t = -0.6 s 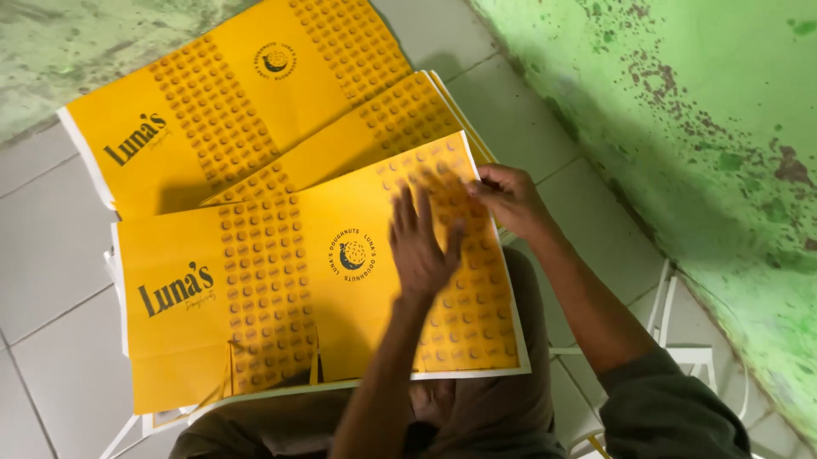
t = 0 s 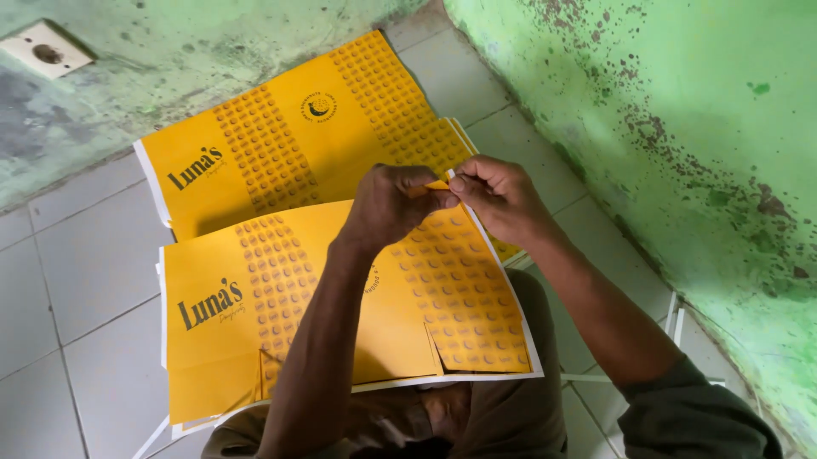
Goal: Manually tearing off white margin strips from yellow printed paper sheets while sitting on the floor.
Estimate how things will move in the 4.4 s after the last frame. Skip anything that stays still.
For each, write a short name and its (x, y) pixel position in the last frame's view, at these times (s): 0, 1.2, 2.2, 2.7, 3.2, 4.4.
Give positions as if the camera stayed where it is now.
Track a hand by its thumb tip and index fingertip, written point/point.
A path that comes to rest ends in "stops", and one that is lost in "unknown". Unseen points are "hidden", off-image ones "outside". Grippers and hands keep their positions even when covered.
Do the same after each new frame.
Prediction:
yellow printed Luna's paper sheet: (347, 298) (305, 276) (304, 271) (302, 268) (315, 261) (303, 283)
white paper margin strip: (514, 298) (479, 262) (482, 259) (485, 256) (521, 270) (434, 341)
left hand: (461, 197)/(437, 199) (381, 174)/(364, 158) (369, 158)/(357, 148) (360, 150)/(346, 140) (404, 276)/(390, 231) (344, 366)/(325, 322)
right hand: (456, 179)/(455, 192) (443, 205)/(448, 216) (466, 230)/(466, 234) (476, 219)/(475, 226) (528, 224)/(526, 229) (435, 314)/(406, 316)

